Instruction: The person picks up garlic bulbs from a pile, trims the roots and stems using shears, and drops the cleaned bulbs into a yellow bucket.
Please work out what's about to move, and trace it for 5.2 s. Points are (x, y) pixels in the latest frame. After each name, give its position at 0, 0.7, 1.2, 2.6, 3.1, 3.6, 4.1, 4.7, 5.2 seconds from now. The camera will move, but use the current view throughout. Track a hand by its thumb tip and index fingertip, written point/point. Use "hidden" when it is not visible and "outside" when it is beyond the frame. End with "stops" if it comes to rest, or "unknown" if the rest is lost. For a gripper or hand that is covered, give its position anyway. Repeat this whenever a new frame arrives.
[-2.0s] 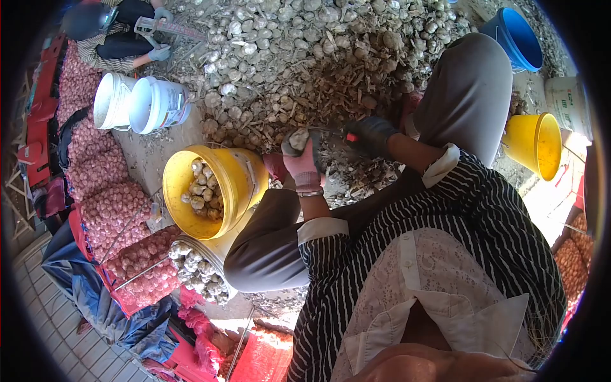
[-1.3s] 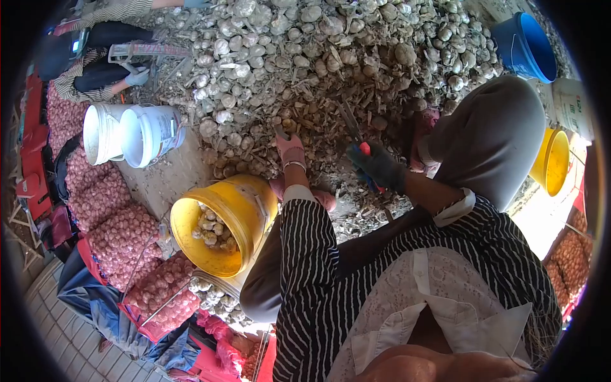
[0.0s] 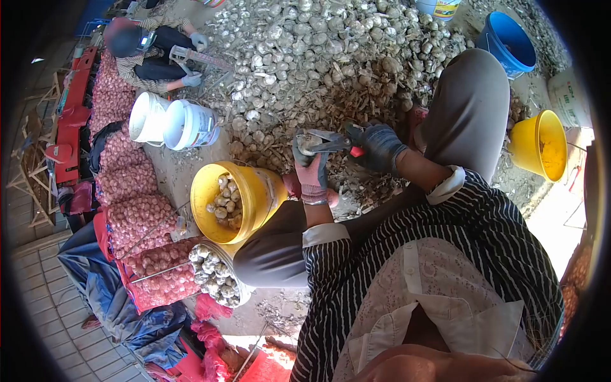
red-handled metal shears: (342, 144) (350, 151) (347, 153) (341, 140) (358, 108) (353, 124) (344, 155) (348, 143) (346, 150)
garlic bulb: (307, 143) (322, 151) (316, 156) hidden hidden hidden hidden hidden hidden
garlic bulb: hidden hidden hidden hidden hidden (317, 128) (318, 159) (309, 159) (323, 144)
left hand: (319, 149)/(306, 135) (335, 153)/(314, 144) (329, 159)/(324, 153) (345, 141)/(346, 135) (364, 129)/(356, 127) (329, 134)/(325, 124) (329, 162)/(311, 153) (317, 159)/(309, 153) (322, 146)/(332, 141)
right hand: (356, 155)/(352, 127) (367, 159)/(358, 147) (364, 160)/(359, 153) (343, 152)/(339, 134) (355, 119)/(353, 100) (360, 136)/(362, 122) (362, 161)/(354, 147) (355, 157)/(358, 149) (346, 165)/(352, 156)

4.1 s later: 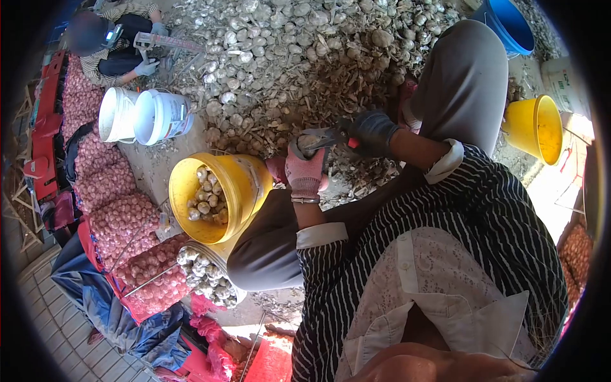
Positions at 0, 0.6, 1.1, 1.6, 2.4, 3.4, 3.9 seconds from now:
red-handled metal shears: (337, 138) (341, 124) (339, 132) (342, 108) (344, 109) (352, 105) (335, 113)
garlic bulb: (307, 143) (297, 143) (315, 128) (309, 128) hidden hidden hidden
left hand: (321, 147)/(299, 137) (306, 144)/(296, 137) (314, 131)/(325, 124) (314, 132)/(314, 121) (278, 129)/(283, 124) (315, 87)/(308, 103) (319, 115)/(298, 103)
right hand: (358, 144)/(349, 128) (349, 139)/(352, 130) (340, 149)/(346, 139) (335, 128)/(339, 132) (334, 122)/(337, 131) (341, 118)/(344, 123) (344, 124)/(350, 113)

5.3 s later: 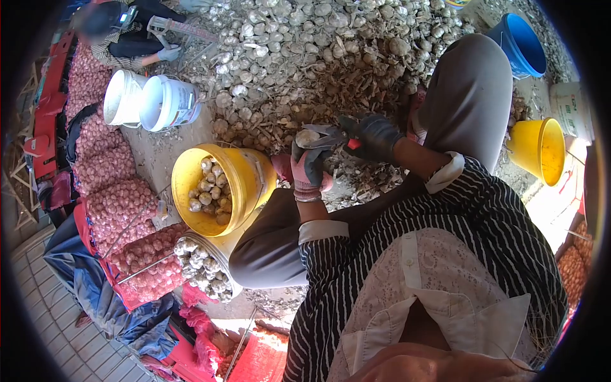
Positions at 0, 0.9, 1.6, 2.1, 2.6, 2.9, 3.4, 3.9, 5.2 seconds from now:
red-handled metal shears: (339, 138) (354, 143) (365, 111) (368, 104) (362, 106) (352, 105) (351, 111) (377, 94) (342, 130)
garlic bulb: (306, 139) (321, 144) hidden hidden hidden hidden hidden hidden hidden
garlic bulb: hidden hidden hidden (310, 49) (311, 60) (325, 89) (309, 120) hidden hidden
left hand: (316, 149)/(312, 136) (331, 151)/(328, 144) (259, 147)/(266, 133) (315, 49)/(302, 47) (310, 62)/(308, 58) (316, 96)/(324, 86) (299, 123)/(307, 117) (328, 76)/(315, 67) (309, 124)/(318, 118)
right hand: (352, 148)/(348, 124) (373, 150)/(365, 139) (351, 115)/(351, 126) (352, 110)/(352, 116) (351, 115)/(356, 119) (348, 119)/(353, 114) (347, 129)/(351, 129) (361, 99)/(361, 103) (348, 148)/(350, 138)

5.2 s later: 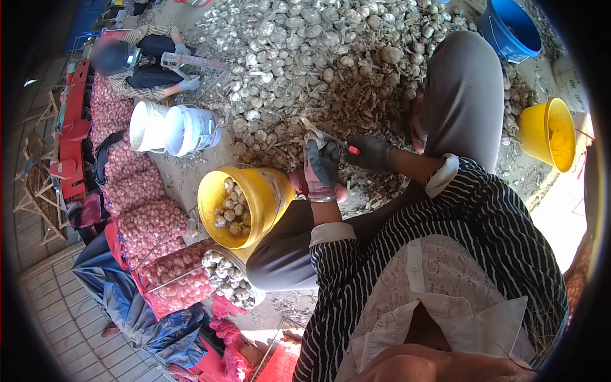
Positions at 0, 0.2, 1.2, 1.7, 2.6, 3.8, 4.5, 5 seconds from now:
red-handled metal shears: (342, 144) (342, 146) (342, 139) (362, 119) (344, 132) (366, 109) (351, 110) (341, 152)
garlic bulb: hidden hidden hidden hidden hidden (346, 61) (310, 109) (315, 156)
left hand: (309, 142)/(318, 136) (319, 147)/(308, 141) (311, 154)/(305, 143) (317, 104)/(305, 95) (296, 121)/(303, 110) (345, 61)/(333, 57) (311, 113)/(314, 113) (319, 162)/(317, 146)
right hand: (349, 160)/(351, 151) (346, 163)/(350, 154) (342, 159)/(349, 161) (348, 127)/(349, 136) (342, 148)/(350, 143) (350, 114)/(351, 124) (351, 125)/(358, 113) (357, 155)/(351, 139)

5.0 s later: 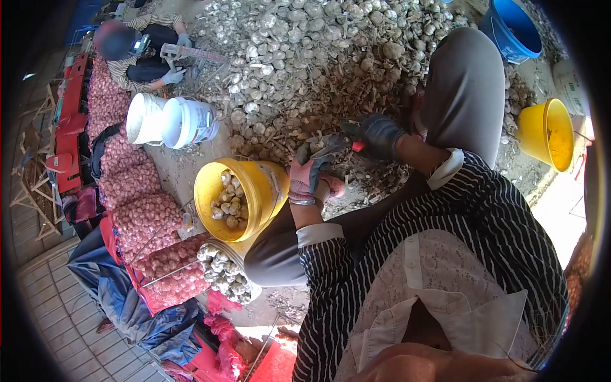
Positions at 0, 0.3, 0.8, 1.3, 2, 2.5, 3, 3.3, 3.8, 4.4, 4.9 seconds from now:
red-handled metal shears: (342, 143) (343, 140) (344, 120) (339, 142) (344, 139) (369, 126) (371, 125) (364, 114) (336, 140) (341, 149) (338, 153)
garlic bulb: (316, 147) (318, 141) (313, 139) (308, 138) (281, 152) hidden hidden hidden hidden hidden hidden
garlic bulb: hidden hidden hidden hidden hidden hidden (364, 69) (322, 95) (304, 138) (312, 145) (317, 149)
left hand: (319, 153)/(318, 138) (325, 144)/(322, 138) (320, 144)/(308, 134) (319, 141)/(289, 131) (287, 151)/(280, 143) (339, 76)/(339, 77) (365, 71)/(351, 67) (326, 95)/(324, 91) (315, 144)/(285, 131) (322, 152)/(295, 134) (324, 151)/(292, 139)
right hand: (359, 147)/(352, 131) (354, 154)/(355, 143) (341, 140)/(347, 146) (348, 156)/(350, 141) (350, 156)/(354, 152) (355, 130)/(356, 141) (355, 134)/(351, 135) (353, 125)/(356, 129) (347, 153)/(349, 134) (353, 167)/(353, 145) (349, 168)/(348, 147)

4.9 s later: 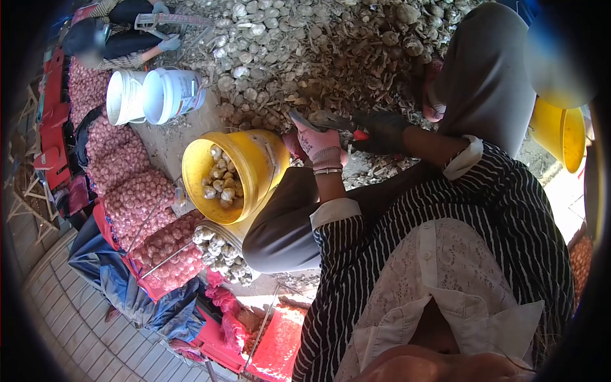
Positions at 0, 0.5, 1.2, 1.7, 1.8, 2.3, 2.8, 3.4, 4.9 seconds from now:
red-handled metal shears: (346, 127) (353, 124) (349, 123) (351, 122) (349, 123) (368, 93) (397, 85) (365, 75) (358, 101)
garlic bulb: (320, 120) (322, 127) (319, 113) (322, 118) (321, 119) (213, 182) hidden hidden hidden
garlic bulb: hidden hidden hidden hidden hidden hidden (392, 34) (324, 62) (315, 113)
left hand: (329, 123)/(290, 109) (338, 127)/(299, 114) (314, 117)/(318, 108) (326, 120)/(321, 114) (329, 123)/(320, 114) (223, 189)/(218, 163) (393, 38)/(379, 22) (340, 75)/(335, 59) (318, 116)/(321, 108)
right hand: (359, 145)/(357, 120) (377, 134)/(370, 118) (358, 141)/(357, 118) (357, 140)/(361, 130) (354, 142)/(359, 130) (360, 112)/(366, 123) (379, 86)/(373, 95) (367, 91)/(373, 74) (368, 122)/(367, 109)

